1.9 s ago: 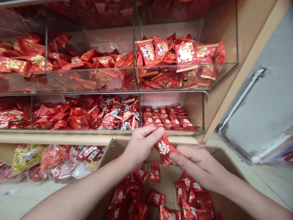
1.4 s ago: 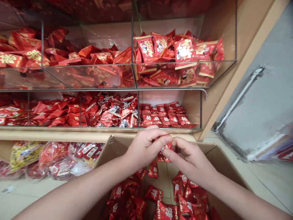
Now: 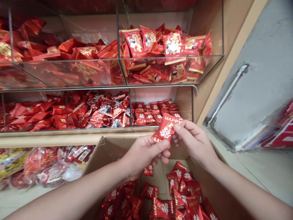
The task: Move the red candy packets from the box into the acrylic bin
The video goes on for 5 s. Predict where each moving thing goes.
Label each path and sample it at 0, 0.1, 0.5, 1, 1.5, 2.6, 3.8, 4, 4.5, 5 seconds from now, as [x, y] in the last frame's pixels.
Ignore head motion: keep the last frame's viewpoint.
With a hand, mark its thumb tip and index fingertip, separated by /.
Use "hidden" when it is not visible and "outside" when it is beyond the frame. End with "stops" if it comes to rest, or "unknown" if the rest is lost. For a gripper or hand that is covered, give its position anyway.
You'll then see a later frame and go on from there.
red candy packet: [166, 130] [168, 130] [169, 131] [162, 145] [157, 144] hidden hidden hidden hidden hidden
left hand: [171, 141]/[168, 150] [172, 143]/[169, 152] [174, 146]/[170, 155] [169, 145]/[175, 143] [159, 134]/[162, 148] [143, 125]/[146, 123] [157, 127]/[154, 120] [157, 127]/[152, 123] [162, 121]/[164, 114] [162, 120]/[163, 114]
right hand: [175, 126]/[176, 136] [177, 124]/[177, 135] [180, 122]/[183, 137] [166, 138]/[169, 147] [163, 166]/[156, 153] [155, 111]/[158, 111] [158, 115]/[161, 117] [157, 121]/[161, 121] [167, 111]/[170, 113] [166, 117]/[166, 117]

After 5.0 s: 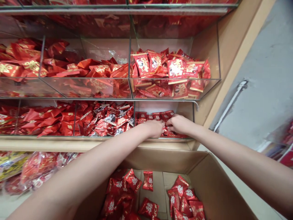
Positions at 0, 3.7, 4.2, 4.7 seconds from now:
red candy packet: [149, 208] hidden [158, 166] [164, 158]
left hand: [164, 132]/[165, 126] [167, 130]/[169, 127] [166, 138]/[170, 130] [166, 154]/[167, 159]

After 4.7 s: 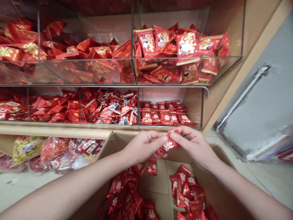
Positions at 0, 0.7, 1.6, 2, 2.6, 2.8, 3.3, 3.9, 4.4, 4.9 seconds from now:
red candy packet: [168, 144] [166, 142] [154, 102] [153, 106] [155, 108] [154, 108] [158, 103] [147, 104] [146, 106] [145, 107]
left hand: [170, 140]/[171, 145] [171, 140]/[171, 141] [172, 162]/[170, 165] [170, 175]/[174, 178] [169, 181]/[172, 180] [168, 182]/[169, 183] [164, 181]/[169, 183] [154, 180]/[155, 184] [155, 180]/[160, 177] [155, 180]/[160, 177]
right hand: [171, 134]/[172, 137] [173, 137]/[177, 144] [157, 103]/[157, 104] [159, 107]/[156, 109] [157, 105]/[154, 108] [153, 106]/[153, 107] [156, 95]/[156, 96] [145, 99]/[146, 100] [144, 102]/[147, 103] [143, 104]/[146, 105]

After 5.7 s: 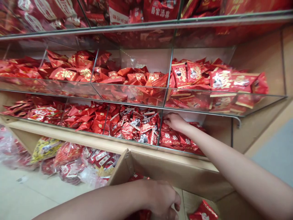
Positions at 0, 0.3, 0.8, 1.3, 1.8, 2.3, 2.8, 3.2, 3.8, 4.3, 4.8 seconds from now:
red candy packet: [165, 125] [167, 123] [171, 119] [185, 146] [193, 161] [177, 157] [172, 141] [169, 132] [166, 123] [168, 122] [168, 122]
left hand: outside/[180, 211] outside/[180, 211] [186, 185]/[184, 186] [183, 157]/[183, 168] [185, 160]/[186, 168] [175, 149]/[177, 163] [188, 179]/[189, 187] [189, 195]/[194, 203] [188, 207]/[190, 210] [167, 218]/[168, 208] [178, 194]/[175, 197]
right hand: [165, 121]/[163, 122] [167, 118]/[169, 120] [174, 114]/[175, 118] [196, 144]/[198, 151] [199, 155]/[203, 163] [183, 175]/[175, 166] [169, 121]/[168, 122] [167, 125]/[165, 125] [171, 118]/[169, 120] outside outside

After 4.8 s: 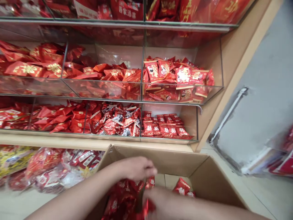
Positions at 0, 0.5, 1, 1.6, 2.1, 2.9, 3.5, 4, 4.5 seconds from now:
red candy packet: [147, 208] [162, 157] [165, 146] [166, 147] [161, 150] [160, 153] [163, 151] [161, 152] [158, 149]
left hand: [155, 175]/[154, 178] [163, 156]/[165, 160] [166, 153]/[164, 160] [165, 150]/[165, 151] [156, 144]/[155, 148] [154, 138]/[154, 146] [158, 143]/[158, 147] [163, 148]/[166, 151] [160, 146]/[159, 149]
right hand: outside/[144, 207] [163, 147]/[166, 155] [169, 138]/[170, 146] [171, 139]/[172, 150] [169, 146]/[171, 152] [169, 152]/[171, 163] [169, 144]/[169, 153] [165, 148]/[168, 151] [163, 160]/[160, 148]

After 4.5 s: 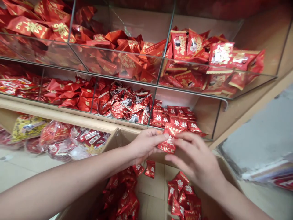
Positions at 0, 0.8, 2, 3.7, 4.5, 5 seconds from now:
left hand: [172, 136]/[170, 139] [171, 112]/[170, 110] [170, 109]/[168, 108] unknown
right hand: [173, 152]/[172, 139] [171, 106]/[168, 107] [169, 103]/[170, 103] [164, 108]/[165, 108] [173, 108]/[171, 107] [161, 118]/[159, 115]

